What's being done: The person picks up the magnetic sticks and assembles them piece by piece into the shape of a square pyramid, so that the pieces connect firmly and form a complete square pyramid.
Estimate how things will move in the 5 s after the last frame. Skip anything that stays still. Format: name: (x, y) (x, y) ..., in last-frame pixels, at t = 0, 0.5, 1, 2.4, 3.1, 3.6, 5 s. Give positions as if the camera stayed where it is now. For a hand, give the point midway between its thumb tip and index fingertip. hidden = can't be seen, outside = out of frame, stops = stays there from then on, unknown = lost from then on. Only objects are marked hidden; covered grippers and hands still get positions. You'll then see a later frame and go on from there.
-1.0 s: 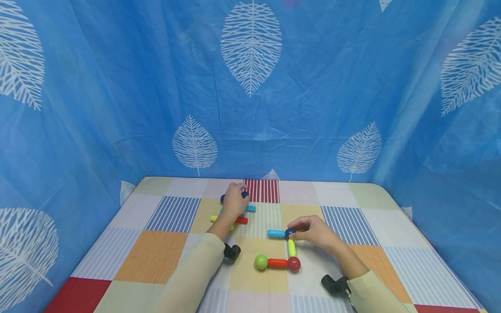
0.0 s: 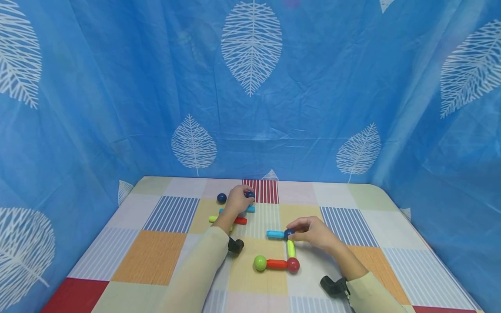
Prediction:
dark blue magnetic ball: (250, 196) (250, 197) (254, 198) (260, 229) (262, 234) stops
left hand: (255, 195) (256, 197) (260, 198) (264, 231) (264, 235) (245, 226) (231, 230)

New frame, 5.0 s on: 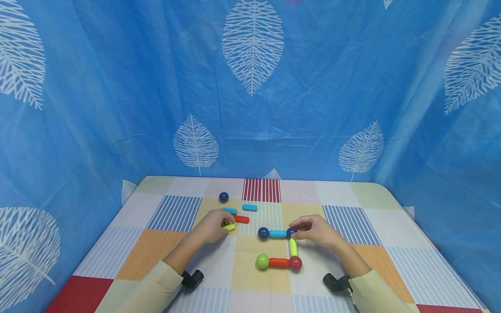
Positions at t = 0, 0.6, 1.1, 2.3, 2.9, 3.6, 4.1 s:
lime green magnetic stick: (229, 227) (235, 230) (242, 236) (261, 243) stops
left hand: (233, 229) (239, 231) (248, 234) (266, 243) stops

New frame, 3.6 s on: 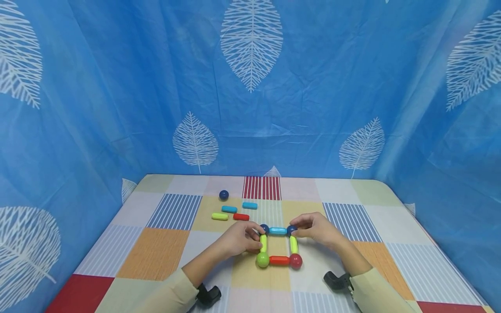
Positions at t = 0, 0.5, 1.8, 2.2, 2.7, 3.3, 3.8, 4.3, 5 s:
lime green magnetic stick: (220, 216) (220, 216) (220, 216) (220, 217) (221, 217) (221, 218) (230, 217) (238, 224) (258, 240)
left hand: (266, 242) (265, 241) (227, 213) (225, 219) (225, 219) (226, 219) (234, 219) (244, 224) (262, 240)

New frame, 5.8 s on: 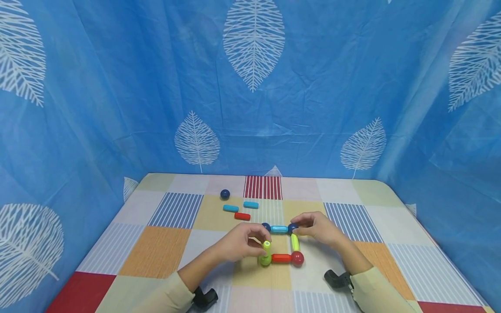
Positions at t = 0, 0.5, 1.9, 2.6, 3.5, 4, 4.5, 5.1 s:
light blue magnetic stick: (279, 230) (279, 230) (267, 229) stops
dark blue magnetic ball: (266, 227) (266, 228) (256, 237) stops
lime green magnetic stick: (267, 249) (267, 248) (280, 252) stops
left hand: (271, 250) (269, 226) (260, 240) (243, 217) (248, 219) (247, 223) (249, 222) (251, 220)
right hand: (294, 229) (290, 244) (298, 243) stops

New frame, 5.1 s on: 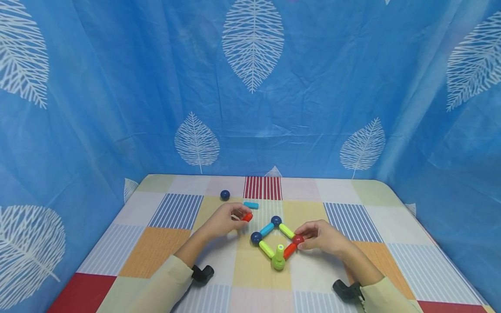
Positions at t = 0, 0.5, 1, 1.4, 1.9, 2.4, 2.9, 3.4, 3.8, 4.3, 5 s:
light blue magnetic stick: (267, 230) (267, 230) (267, 230) (267, 230) (266, 232) (260, 237) (261, 243) stops
dark blue magnetic ball: (256, 237) (256, 237) (256, 237) (256, 237) (258, 247) (262, 254) (271, 256) stops
lime green magnetic stick: (267, 249) (267, 249) (267, 249) (267, 249) (273, 253) (277, 253) (283, 246) stops
lime green magnetic stick: (280, 251) (280, 251) (280, 251) (280, 251) (291, 251) (294, 245) (293, 228) stops
red magnetic stick: (247, 217) (253, 223) (257, 229) (257, 230) (260, 238) (263, 246) (272, 247) stops
left hand: (251, 220) (256, 225) (260, 231) (260, 236) (264, 223) (264, 222) (255, 233) (254, 233) (249, 225) (240, 211) (237, 210)
right hand: (298, 243) (298, 243) (298, 243) (298, 242) (299, 249) (292, 254) (294, 239) stops

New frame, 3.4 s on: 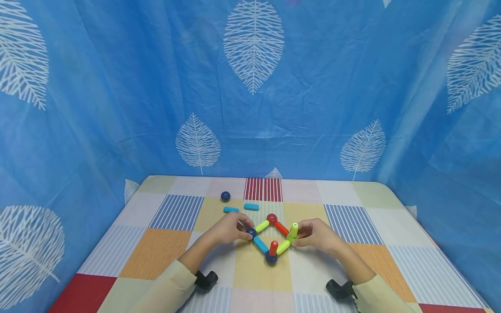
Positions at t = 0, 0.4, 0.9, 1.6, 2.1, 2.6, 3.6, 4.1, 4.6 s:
light blue magnetic stick: (261, 245) (261, 245) (261, 245) (261, 245) (261, 245) (261, 245) (261, 245) (261, 245) (270, 253)
dark blue magnetic ball: (271, 258) (271, 258) (271, 258) (271, 258) (271, 258) (271, 258) (271, 258) (271, 258) (285, 259)
red magnetic stick: (273, 249) (273, 249) (273, 249) (273, 249) (273, 249) (273, 249) (273, 249) (273, 249) (288, 250)
light blue magnetic stick: (231, 210) (231, 210) (231, 209) (231, 209) (231, 212) (236, 212) (251, 223) (252, 224) (255, 238)
left hand: (255, 235) (250, 227) (240, 213) (238, 211) (237, 214) (240, 214) (254, 224) (256, 227) (257, 238)

